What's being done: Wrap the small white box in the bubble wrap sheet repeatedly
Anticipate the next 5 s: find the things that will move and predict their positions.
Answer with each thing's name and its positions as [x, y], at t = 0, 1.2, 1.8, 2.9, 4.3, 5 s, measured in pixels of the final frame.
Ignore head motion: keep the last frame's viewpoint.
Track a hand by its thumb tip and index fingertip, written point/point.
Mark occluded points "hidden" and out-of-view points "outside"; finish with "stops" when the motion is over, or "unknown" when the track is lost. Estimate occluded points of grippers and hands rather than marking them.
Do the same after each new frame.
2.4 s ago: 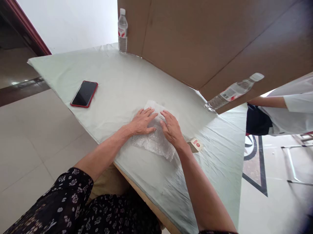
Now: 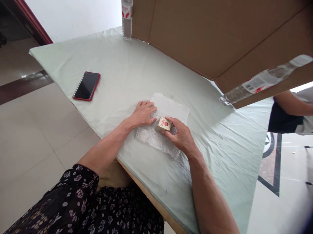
small white box with red logo: [164, 125] [166, 126] [166, 124] [166, 125] [154, 125] hidden
bubble wrap sheet: [163, 126] [168, 116] [169, 115] [168, 116] [167, 117] [175, 117]
left hand: [154, 118]/[156, 111] [168, 119]/[164, 119] [164, 121]/[160, 122] [163, 119]/[161, 120] [156, 120]/[147, 118] [160, 119]/[160, 119]
right hand: [164, 130]/[163, 118] [174, 127]/[172, 129] [171, 123]/[170, 125] [178, 121]/[177, 120] [161, 126]/[157, 122] [161, 126]/[159, 125]

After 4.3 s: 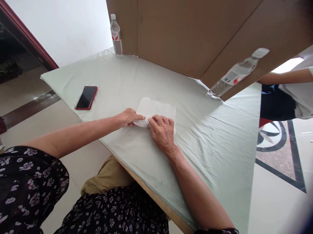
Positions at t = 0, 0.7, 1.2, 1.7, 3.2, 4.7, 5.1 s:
bubble wrap sheet: [156, 115] [162, 114] [161, 114] [163, 117] [159, 113] stops
left hand: [147, 119]/[138, 117] [150, 117]/[149, 117] [152, 121]/[153, 122] [151, 122]/[156, 121] [157, 120]/[157, 113] [157, 122]/[160, 119] [156, 122]/[162, 117]
right hand: [151, 123]/[148, 120] [151, 123]/[150, 122] [162, 122]/[158, 118] [164, 120]/[178, 115] [161, 123]/[164, 107] [164, 108]/[172, 105] [158, 105]/[163, 106]

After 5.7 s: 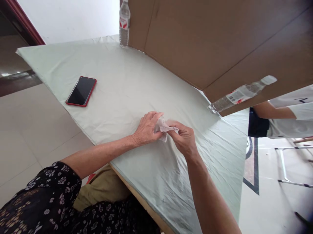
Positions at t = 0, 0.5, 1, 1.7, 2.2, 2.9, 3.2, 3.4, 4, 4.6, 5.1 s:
small white box with red logo: hidden [155, 135] [160, 135] [162, 133] [162, 133] [158, 134] [157, 135] [157, 135] [157, 134] [159, 128] [158, 128]
bubble wrap sheet: [164, 128] [158, 135] [161, 132] [163, 131] [162, 131] [160, 130] [159, 130] [160, 130] [159, 130] [159, 127] [158, 128]
left hand: [161, 132]/[163, 115] [154, 138]/[162, 128] [160, 130]/[157, 129] [161, 136]/[162, 118] [159, 135]/[164, 119] [160, 132]/[161, 117] [159, 132]/[161, 117] [159, 133]/[162, 117] [160, 130]/[162, 116] [159, 122]/[161, 121] [158, 119]/[159, 124]
right hand: [166, 128]/[163, 126] [161, 141]/[158, 132] [163, 137]/[163, 125] [161, 139]/[169, 126] [159, 139]/[164, 126] [162, 134]/[168, 122] [164, 134]/[168, 122] [168, 132]/[169, 123] [164, 117]/[167, 112] [163, 121]/[163, 119] [164, 130]/[159, 127]

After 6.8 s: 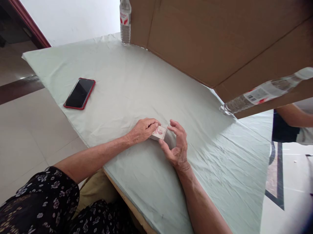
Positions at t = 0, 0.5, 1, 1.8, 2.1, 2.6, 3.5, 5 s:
left hand: [158, 124]/[161, 127] [160, 126]/[161, 128] [160, 128]/[162, 127] [159, 126]/[159, 127] [157, 127]/[158, 128] [154, 130]/[161, 123] [153, 139]/[165, 119] [153, 139]/[165, 118]

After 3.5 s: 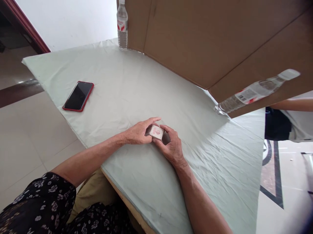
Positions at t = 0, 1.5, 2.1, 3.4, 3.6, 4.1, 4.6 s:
small white box with red logo: [156, 133] [156, 132] [157, 133] [159, 132] [160, 135] [160, 144] [159, 139]
bubble wrap sheet: [156, 133] [156, 132] [158, 132] [160, 129] [162, 131] stops
left hand: [150, 138]/[161, 119] [150, 138]/[162, 119] [149, 139]/[162, 118] [154, 138]/[160, 115] [156, 142]/[163, 116] [157, 135]/[162, 126] [153, 127]/[155, 121]
right hand: [154, 138]/[159, 126] [154, 139]/[158, 127] [164, 125]/[161, 126] [166, 123]/[164, 127] [172, 121]/[169, 126] [183, 117]/[187, 118] [174, 127]/[174, 133]

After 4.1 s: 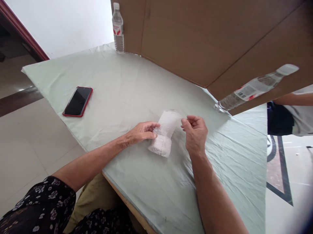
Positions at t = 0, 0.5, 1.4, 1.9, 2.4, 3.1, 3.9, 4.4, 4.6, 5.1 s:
small white box with red logo: [161, 146] [160, 141] [161, 131] [161, 131] [161, 132] [181, 129] [202, 138] stops
bubble wrap sheet: [163, 134] [165, 132] [167, 123] [163, 123] [158, 135] stops
left hand: [158, 137]/[162, 127] [153, 129]/[154, 122] [136, 120]/[139, 116] [154, 126]/[155, 115] [152, 131]/[153, 130] [150, 148]/[157, 121] [149, 150]/[157, 123] [151, 137]/[153, 120] [148, 131]/[151, 120] [144, 130]/[149, 120]
right hand: [182, 118]/[187, 118] [174, 128]/[175, 133] [186, 121]/[189, 115] [173, 123]/[170, 121] [155, 165]/[151, 161] [179, 133]/[184, 123] [161, 147]/[169, 129] [167, 143]/[170, 130] [169, 140]/[169, 130] [166, 140]/[169, 130]

